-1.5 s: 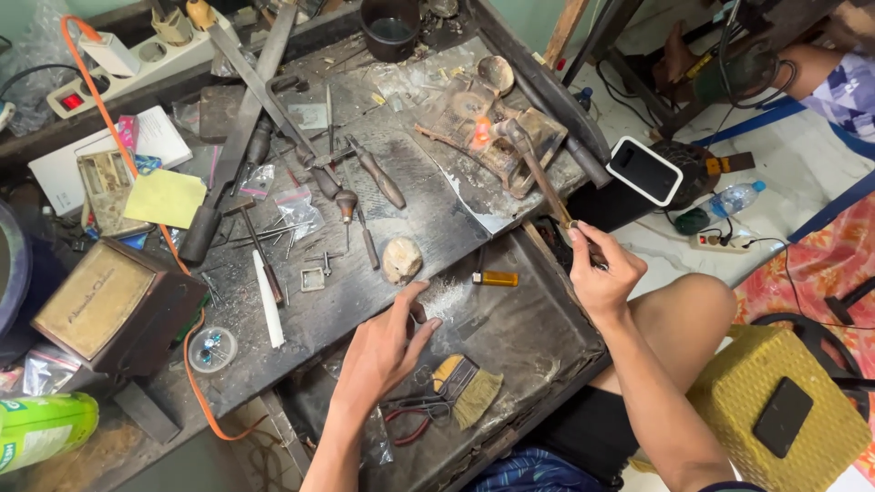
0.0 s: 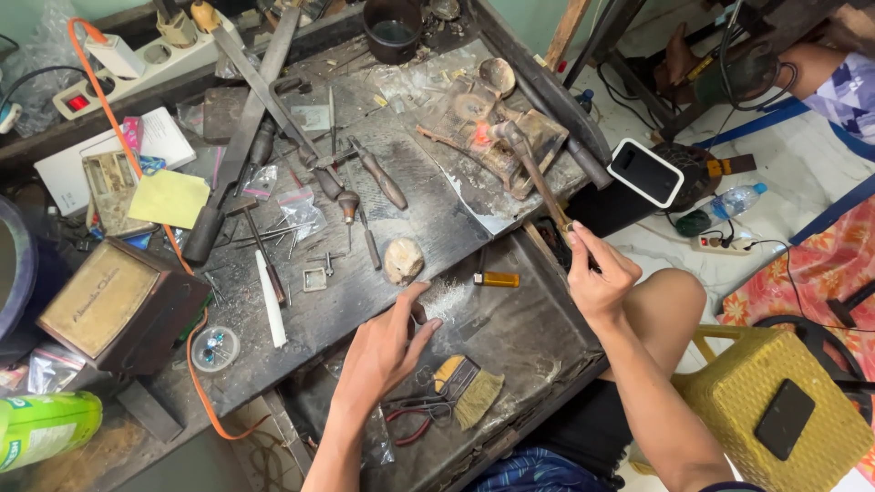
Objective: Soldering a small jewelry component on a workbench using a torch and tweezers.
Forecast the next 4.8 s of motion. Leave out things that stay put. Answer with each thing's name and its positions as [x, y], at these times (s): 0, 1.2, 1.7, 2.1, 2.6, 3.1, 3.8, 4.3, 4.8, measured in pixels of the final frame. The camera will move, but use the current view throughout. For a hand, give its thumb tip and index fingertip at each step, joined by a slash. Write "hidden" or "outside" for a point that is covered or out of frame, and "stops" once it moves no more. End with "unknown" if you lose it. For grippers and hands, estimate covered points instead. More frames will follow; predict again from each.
brass gas soldering torch: [544, 193] [543, 195] [543, 196] [547, 193] [568, 181] [529, 58] [521, 42] stops
right hand: [575, 233]/[578, 226] [571, 235]/[575, 229] [571, 237]/[577, 231] [574, 234]/[578, 228] [589, 208]/[604, 222] [557, 85]/[558, 84] [490, 96]/[470, 96] [296, 232]/[300, 221] [350, 209]/[339, 207]

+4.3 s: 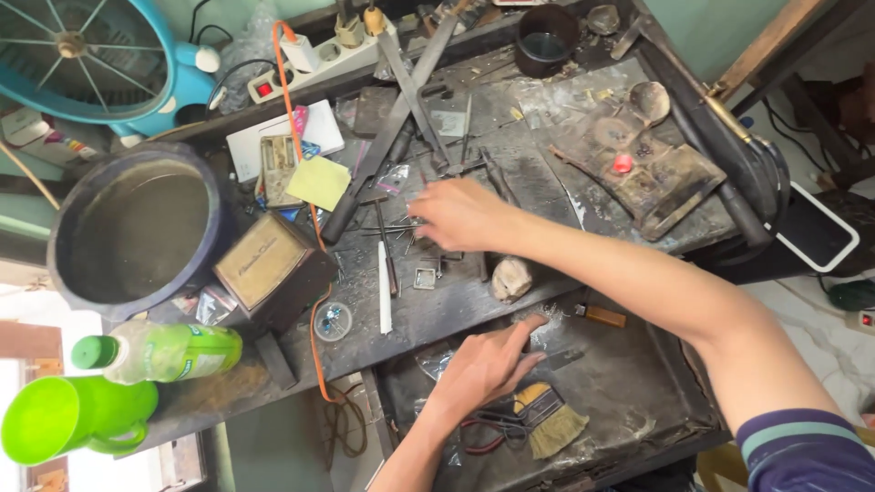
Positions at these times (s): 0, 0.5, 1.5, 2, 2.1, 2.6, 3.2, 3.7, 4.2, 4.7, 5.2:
steel tweezers: [391, 268] hidden hidden [651, 174] [646, 180] [639, 191] [640, 178] [682, 165] [678, 181] [695, 189] [569, 254]
small metal ring: [623, 164] [623, 164] [623, 164] [619, 163] [613, 171] [600, 182] [599, 169] [639, 167] [646, 179] stops
left hand: [543, 355]/[540, 321] [545, 357]/[544, 324] [547, 361]/[548, 328] [547, 360]/[548, 328] [547, 361]/[548, 329] [547, 362]/[548, 330] [540, 359]/[543, 329] [544, 362]/[549, 332] [544, 361]/[548, 330] [544, 362]/[549, 331] [550, 370]/[557, 339]
right hand: [415, 234]/[420, 223] [471, 223]/[460, 219] [652, 180]/[659, 181] [660, 182]/[659, 187] [659, 189]/[655, 193] [652, 199]/[651, 204] [652, 186]/[651, 191] [684, 170]/[682, 169] [685, 182]/[685, 185] [689, 193]/[694, 190] [587, 250]/[594, 231]

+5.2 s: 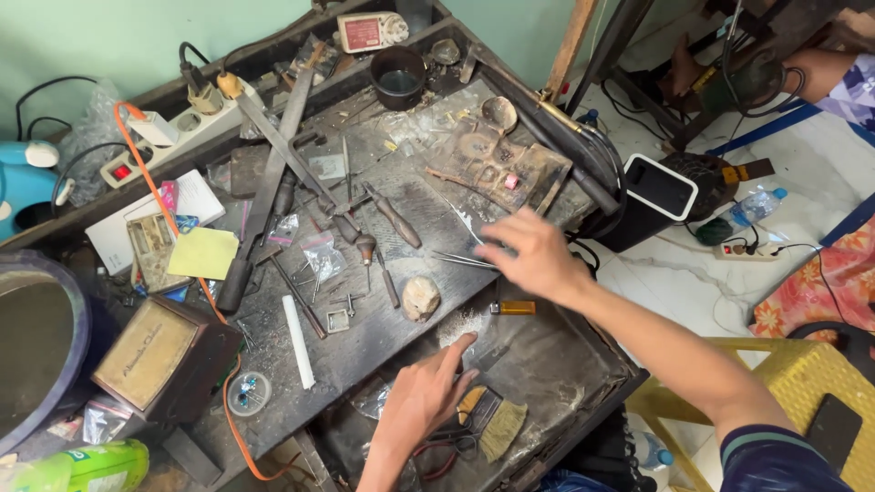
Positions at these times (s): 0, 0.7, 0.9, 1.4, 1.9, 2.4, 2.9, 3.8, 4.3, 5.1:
brass gas soldering torch: [526, 92] [534, 89] [581, 69] [636, 219] [552, 263] [571, 244] [584, 234] [587, 239] [575, 242] [564, 241]
orange lighter: [514, 307] [514, 307] [514, 307] [514, 307] [521, 306] [528, 304] [535, 259] [547, 170] [557, 286] [499, 301]
left hand: [473, 371]/[471, 340] [486, 376]/[485, 342] [489, 375]/[489, 344] [656, 304]/[620, 268] [590, 309]/[609, 306] [603, 298]/[613, 281] [614, 299]/[601, 270] [618, 303]/[613, 288] [615, 298]/[607, 291] [616, 308]/[573, 269]
right hand: [477, 252]/[478, 234] [568, 119]/[582, 119] [609, 127]/[612, 136] [630, 291]/[623, 275] [507, 329]/[494, 314] [528, 312]/[509, 299] [584, 205]/[570, 205] [539, 182]/[544, 174] [559, 296]/[545, 284] [585, 292]/[584, 278]

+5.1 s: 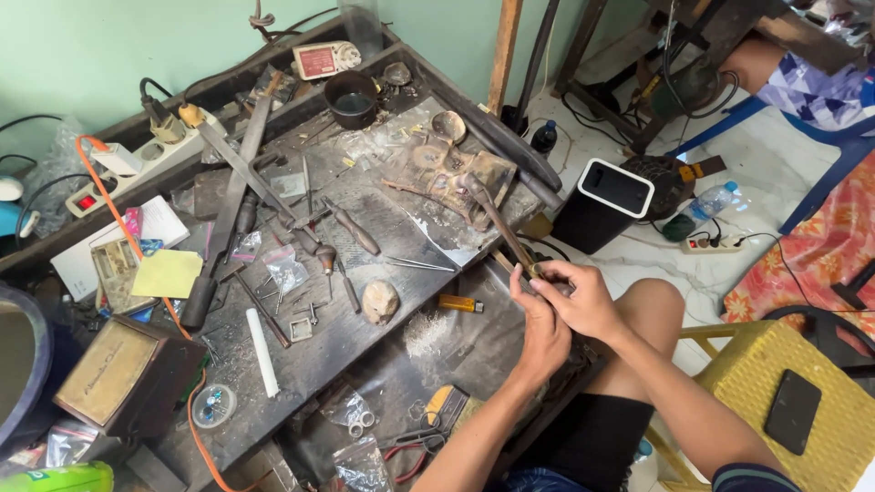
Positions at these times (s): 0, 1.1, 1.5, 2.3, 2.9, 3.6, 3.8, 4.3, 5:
brass gas soldering torch: [509, 238] [532, 230] stops
left hand: [560, 297]/[519, 263] [442, 366]/[437, 350] [436, 365]/[430, 352] [432, 369]/[425, 355] [419, 421]/[419, 419] [401, 452]/[425, 425] [405, 447]/[424, 421] [426, 444]/[424, 433] [426, 405]/[434, 380]
right hand: [532, 284]/[531, 272] [560, 265]/[561, 254] stops

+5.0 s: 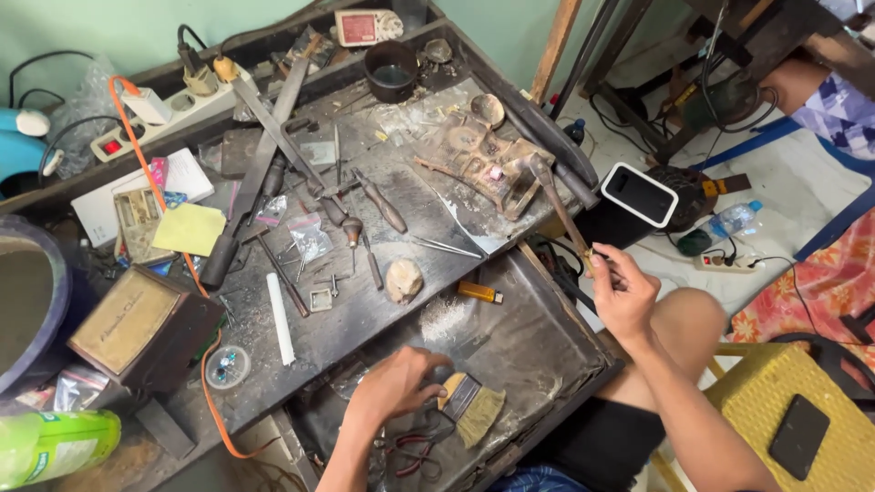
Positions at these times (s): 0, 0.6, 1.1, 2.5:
left hand: [440, 392]/[449, 368] [443, 391]/[448, 365] [442, 388]/[445, 362] [439, 395]/[441, 348]

